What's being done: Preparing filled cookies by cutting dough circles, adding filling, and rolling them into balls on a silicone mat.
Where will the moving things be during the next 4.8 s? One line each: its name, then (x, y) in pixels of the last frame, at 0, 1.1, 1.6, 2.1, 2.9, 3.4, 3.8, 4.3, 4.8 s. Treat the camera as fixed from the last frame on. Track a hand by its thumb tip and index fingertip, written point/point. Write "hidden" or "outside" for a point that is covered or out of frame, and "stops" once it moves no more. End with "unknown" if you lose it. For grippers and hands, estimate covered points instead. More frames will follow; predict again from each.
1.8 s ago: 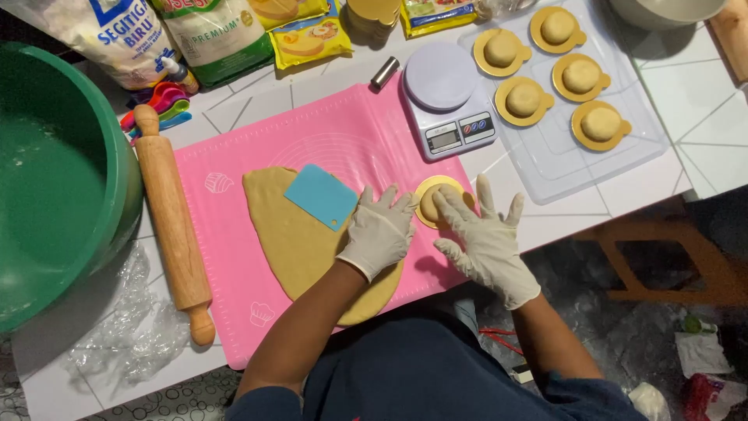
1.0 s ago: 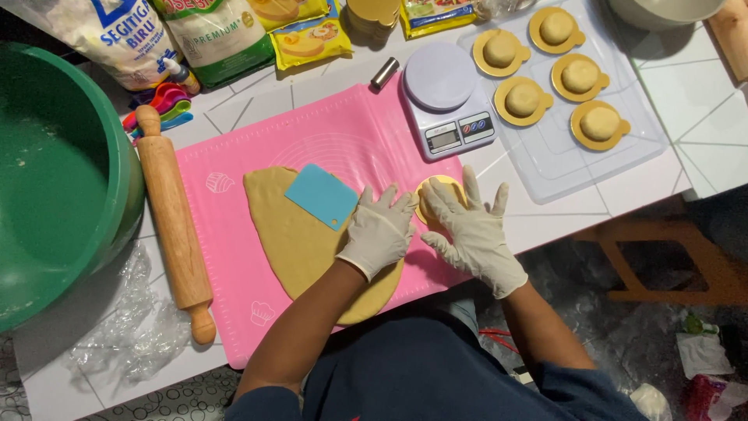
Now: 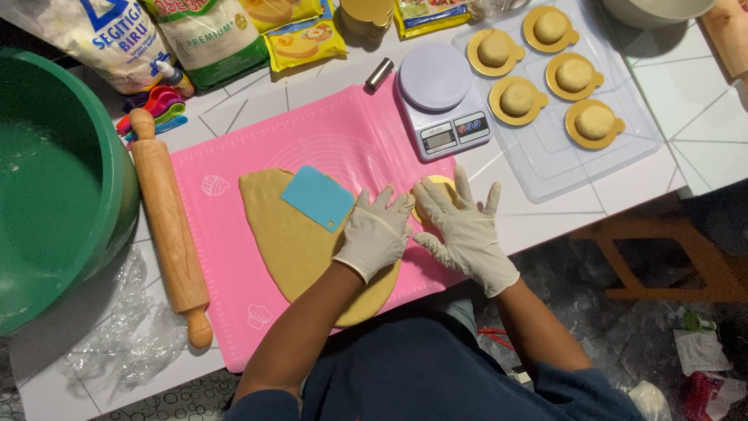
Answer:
right hand: (413, 237)/(416, 187) (423, 249)/(427, 195) (414, 239)/(422, 185) (416, 242)/(425, 187) (425, 248)/(432, 195) (420, 241)/(427, 185) (417, 239)/(419, 189) (427, 249)/(429, 196) (417, 255)/(422, 201)

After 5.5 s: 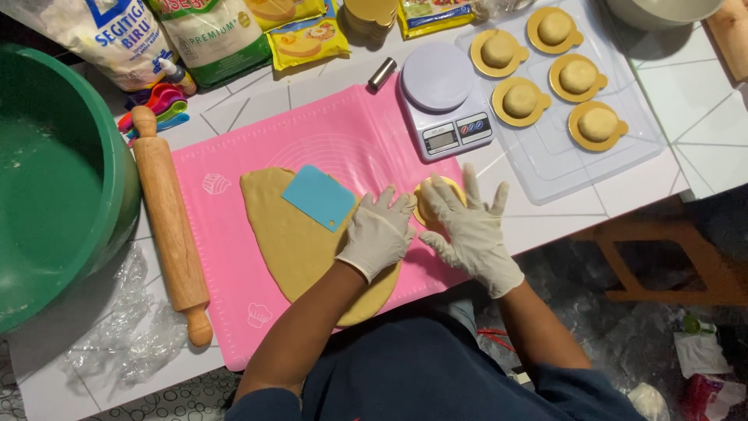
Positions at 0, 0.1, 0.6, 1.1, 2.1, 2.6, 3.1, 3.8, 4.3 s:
right hand: (419, 235)/(424, 183) (417, 235)/(422, 183) (419, 253)/(424, 199) (433, 243)/(434, 190) (419, 251)/(421, 195) (430, 240)/(433, 186) (467, 217)/(471, 191) (469, 210)/(471, 189) (514, 221)/(510, 149)

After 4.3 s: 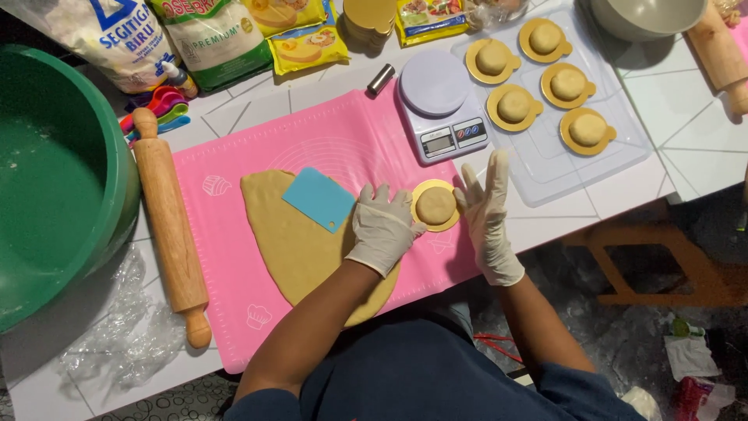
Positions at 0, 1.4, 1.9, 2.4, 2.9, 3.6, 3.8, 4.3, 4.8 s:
dough ball on round gold base: (436, 206) (435, 206) (437, 207) (486, 178) (535, 152) (532, 142) stops
left hand: (423, 227)/(405, 201) (420, 222)/(403, 208) (423, 229)/(407, 202) (425, 225)/(407, 197) (417, 242)/(407, 212) (417, 250)/(409, 218) stops
right hand: (510, 221)/(506, 153) (463, 216)/(459, 199) (467, 213)/(466, 198) (514, 178)/(517, 170) (564, 157)/(566, 152) (561, 144)/(561, 137) (560, 146)/(562, 140) (567, 151)/(561, 139) (569, 144)/(564, 132)

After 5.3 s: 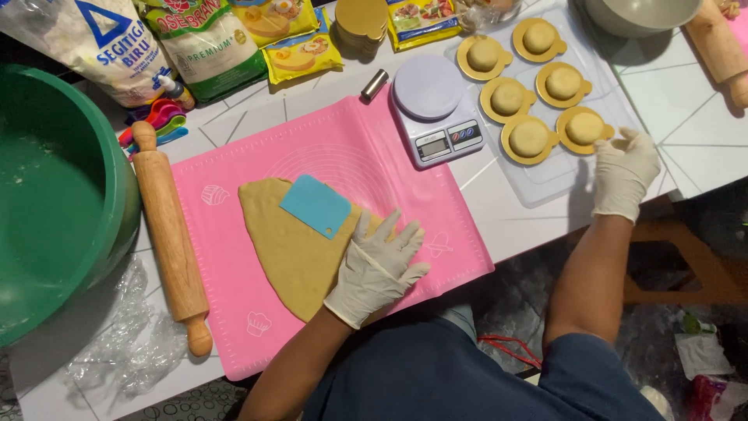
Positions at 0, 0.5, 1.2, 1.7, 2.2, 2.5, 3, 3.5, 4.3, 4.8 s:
blue plastic dough scraper: (316, 206) (316, 206) (316, 206) (316, 206) (311, 204) (309, 200) (337, 159) (283, 177) (235, 190) (229, 197)
left hand: (427, 266)/(421, 231) (428, 271)/(423, 235) (427, 270)/(420, 234) (326, 265)/(314, 241) (301, 229)/(283, 207) (305, 234)/(283, 206) (308, 231)/(286, 202) (306, 221)/(270, 196) (275, 217)/(250, 206) (279, 221)/(252, 205)
right hand: (596, 142)/(619, 129) (566, 145)/(611, 111) (572, 141)/(603, 116) (576, 129)/(588, 116) (324, 240)/(312, 188) (323, 240)/(315, 188) (349, 183)/(329, 135) (293, 188)/(251, 155) (258, 199)/(231, 189) (276, 216)/(199, 185)

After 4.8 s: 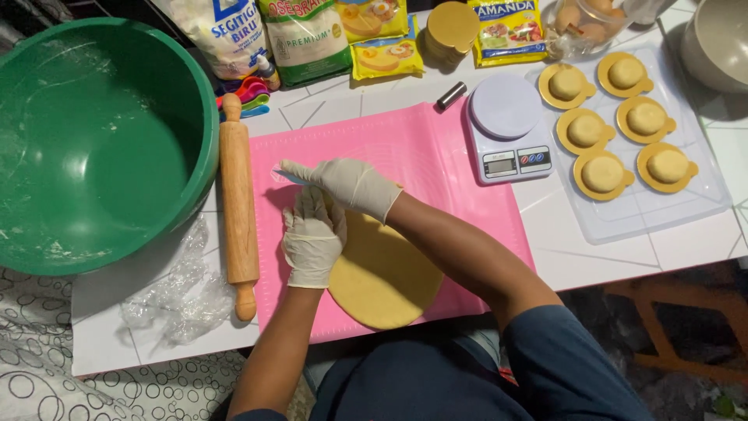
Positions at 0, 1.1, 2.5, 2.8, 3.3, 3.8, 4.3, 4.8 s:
blue plastic dough scraper: (298, 178) (392, 190) (393, 229) stops
small cut strip of dough: hidden (335, 180) (316, 175) (320, 179) (390, 182) (374, 183) (449, 148) (454, 203)
left hand: (338, 209)/(317, 190) (334, 206)/(310, 191) (319, 209)/(316, 199) stops
right hand: (338, 204)/(280, 161) (425, 205)/(394, 188) (330, 179)/(316, 171) (331, 184)/(328, 182) (419, 161)/(400, 169) (402, 204)/(369, 182) (440, 168)/(430, 140) (455, 211)/(436, 199)

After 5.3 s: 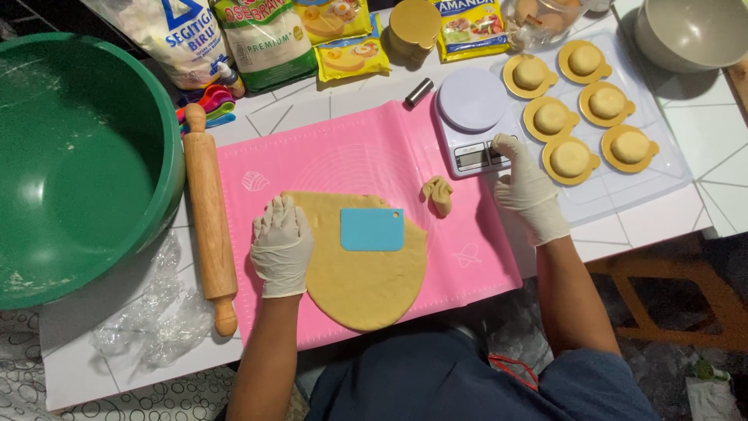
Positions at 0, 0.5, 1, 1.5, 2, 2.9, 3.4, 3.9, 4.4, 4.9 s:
blue plastic dough scraper: (372, 229) (372, 229) (372, 229) (372, 229) (372, 229) (372, 229) (372, 229) (372, 229) (370, 234) (381, 213)
small cut strip of dough: (438, 195) (438, 195) (432, 193) (425, 193) (452, 170) (471, 100) stops
left hand: (296, 211)/(288, 197) (295, 211)/(287, 197) (297, 211)/(289, 197) (296, 211)/(289, 198) (296, 211)/(289, 197) (295, 212)/(288, 198) (295, 213)/(289, 199) (296, 213)/(287, 197) (319, 215)/(312, 201) (318, 216)/(312, 201)
right hand: (502, 180)/(496, 141) (498, 183)/(488, 142) (423, 212)/(424, 180) (435, 212)/(412, 174) (433, 197)/(434, 192) (432, 218)/(417, 195) (425, 217)/(416, 199) (424, 212)/(420, 201) (383, 246)/(375, 217) (392, 214)/(379, 207)

